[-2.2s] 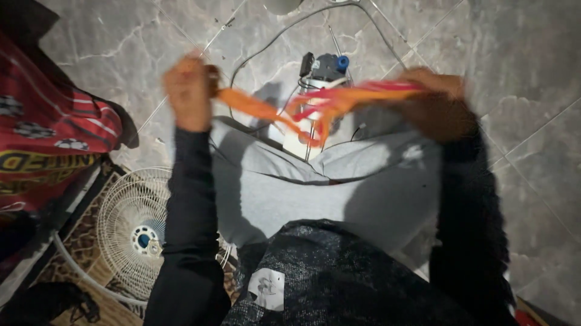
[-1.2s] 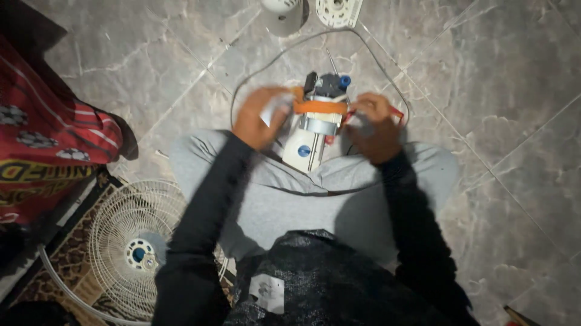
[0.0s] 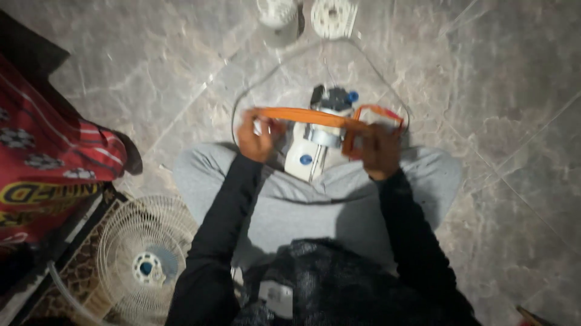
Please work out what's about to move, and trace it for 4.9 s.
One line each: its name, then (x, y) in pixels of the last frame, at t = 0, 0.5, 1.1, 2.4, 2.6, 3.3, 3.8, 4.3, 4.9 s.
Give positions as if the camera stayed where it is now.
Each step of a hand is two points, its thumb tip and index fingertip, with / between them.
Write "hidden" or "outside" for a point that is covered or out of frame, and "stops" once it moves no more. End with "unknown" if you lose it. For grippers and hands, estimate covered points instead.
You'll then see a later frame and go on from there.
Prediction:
orange and red cloth strip: (313, 117) (319, 125) (320, 93) (313, 133) (314, 134) (319, 89) (326, 77) (328, 102) (322, 101)
left hand: (264, 115)/(266, 113) (284, 126)/(280, 129) (277, 111)/(274, 115) (245, 134)/(249, 139) (248, 128)/(250, 131) (254, 90)/(257, 96) (280, 105)/(279, 114) (285, 119)/(284, 122) (246, 105)/(248, 108)
right hand: (363, 136)/(359, 134) (345, 140)/(345, 141) (346, 121)/(346, 123) (359, 139)/(354, 141) (362, 146)/(356, 145) (377, 97)/(369, 94) (354, 61)/(340, 55) (339, 89)/(335, 83) (391, 112)/(387, 126)

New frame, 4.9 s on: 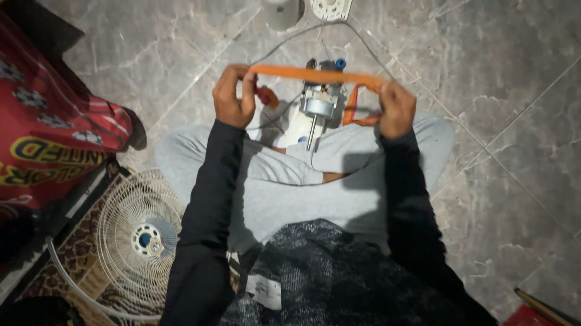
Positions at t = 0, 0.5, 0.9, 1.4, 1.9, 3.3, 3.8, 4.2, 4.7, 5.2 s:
orange and red cloth strip: (320, 76) (319, 95) (314, 99) (312, 102) (326, 107) (322, 108) (322, 109) (320, 107) stops
left hand: (248, 75)/(250, 79) (278, 95)/(273, 100) (282, 102)/(277, 107) (284, 109)/(281, 109) (253, 93)/(254, 92) (295, 115)/(293, 115) (295, 104)/(292, 106) (291, 110)/(285, 110) (292, 119)/(287, 115) (293, 105)/(288, 105)
right hand: (385, 91)/(382, 105) (347, 112)/(348, 112) (335, 112)/(336, 114) (329, 121)/(331, 120) (379, 118)/(372, 122) (340, 120)/(345, 116) (336, 121)/(345, 123) (345, 119)/(351, 120) (347, 121)/(356, 123) (340, 121)/(350, 121)

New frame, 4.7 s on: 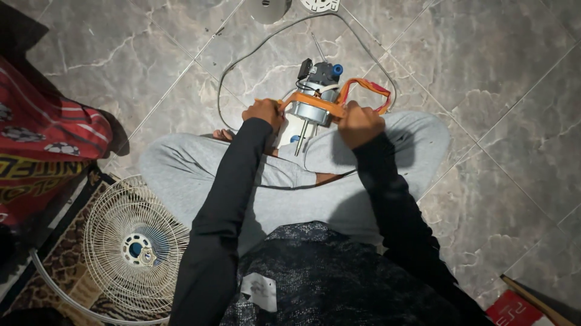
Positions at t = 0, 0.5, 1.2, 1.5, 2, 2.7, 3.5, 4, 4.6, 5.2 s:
orange and red cloth strip: (316, 102) (314, 99) (316, 99) (322, 94) (305, 150) (300, 121) (305, 126) (313, 119) (321, 109) (317, 107)
left hand: (283, 115)/(278, 111) (283, 101)/(278, 100) (284, 107)/(279, 107) (243, 63)/(246, 63) (231, 112)/(237, 106) (253, 100)/(245, 113) (271, 93)/(270, 106) (290, 101)/(295, 106) (290, 93)/(292, 100) (263, 93)/(269, 102)
right hand: (339, 117)/(348, 119) (333, 116)/(342, 115) (345, 110)/(351, 109) (389, 100)/(390, 96) (360, 176)/(350, 143) (349, 129)/(349, 126) (326, 127)/(327, 128) (329, 132)/(327, 119) (336, 122)/(340, 116) (363, 121)/(358, 117)

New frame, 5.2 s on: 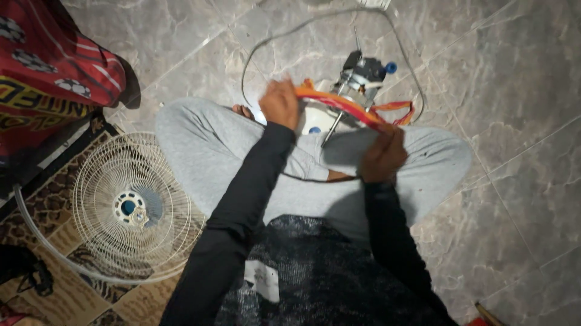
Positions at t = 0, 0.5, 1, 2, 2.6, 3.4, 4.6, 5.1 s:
orange and red cloth strip: (341, 105) (325, 119) (328, 128) (324, 120) (319, 152) (323, 130) (321, 135) (348, 65)
left hand: (290, 78)/(293, 88) (278, 88)/(273, 99) (315, 121)/(309, 130) (309, 105)/(304, 116) (288, 101)/(288, 109) (292, 102)/(286, 111) (305, 117)/(297, 126) (298, 22)/(287, 41)
right hand: (385, 129)/(380, 124) (357, 138)/(359, 127) (332, 133)/(331, 134) (332, 125)/(336, 126) (343, 147)/(343, 146) (345, 146)/(345, 148) (330, 140)/(330, 137) (403, 105)/(402, 112)

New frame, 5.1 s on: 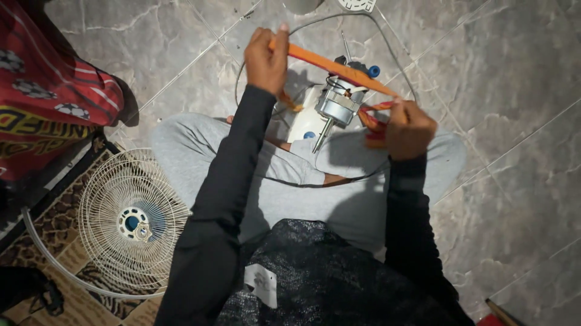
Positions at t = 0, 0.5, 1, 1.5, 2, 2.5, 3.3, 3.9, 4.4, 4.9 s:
orange and red cloth strip: (338, 69) (341, 74) (340, 77) (342, 78) (360, 79) (349, 56) (338, 74) (345, 71) (341, 72) (334, 72)
left hand: (285, 32)/(276, 50) (306, 44)/(294, 60) (312, 55)/(300, 73) (305, 55)/(301, 70) (305, 19)/(305, 9) (294, 49)/(293, 36) (288, 81)/(289, 82) (305, 68)/(301, 70) (302, 84)/(299, 84) (312, 88)/(308, 82)
right hand: (395, 105)/(395, 111) (390, 90)/(386, 95) (371, 96)/(367, 111) (381, 94)/(381, 86) (430, 74)/(425, 68) (402, 88)/(398, 83) (377, 96)/(373, 94) (383, 84)/(381, 82) (355, 89)/(359, 82) (349, 91)/(356, 83)

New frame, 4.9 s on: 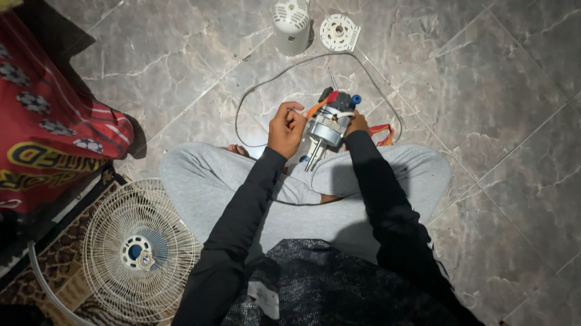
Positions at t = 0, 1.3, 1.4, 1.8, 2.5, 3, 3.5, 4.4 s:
orange and red cloth strip: (325, 102) (356, 50) (383, 68) (417, 62) (360, 122) (320, 133) (332, 119) (321, 131)
fan motor on white base: (330, 121) (330, 121) (330, 121) (330, 121) (323, 122) (296, 116) (284, 112) (278, 116)
left hand: (304, 116)/(300, 111) (291, 62)/(289, 52) (323, 49)/(321, 39) (303, 80)/(301, 69) (320, 134)/(304, 115) (287, 125)/(280, 111) (255, 114)/(254, 107) (257, 119)/(254, 111)
right hand: (341, 119)/(347, 111) (395, 51)/(393, 38) (395, 43)/(393, 24) (433, 58)/(426, 47) (334, 147)/(334, 141) (297, 166)/(295, 155) (335, 121)/(327, 114) (281, 160)/(285, 144)

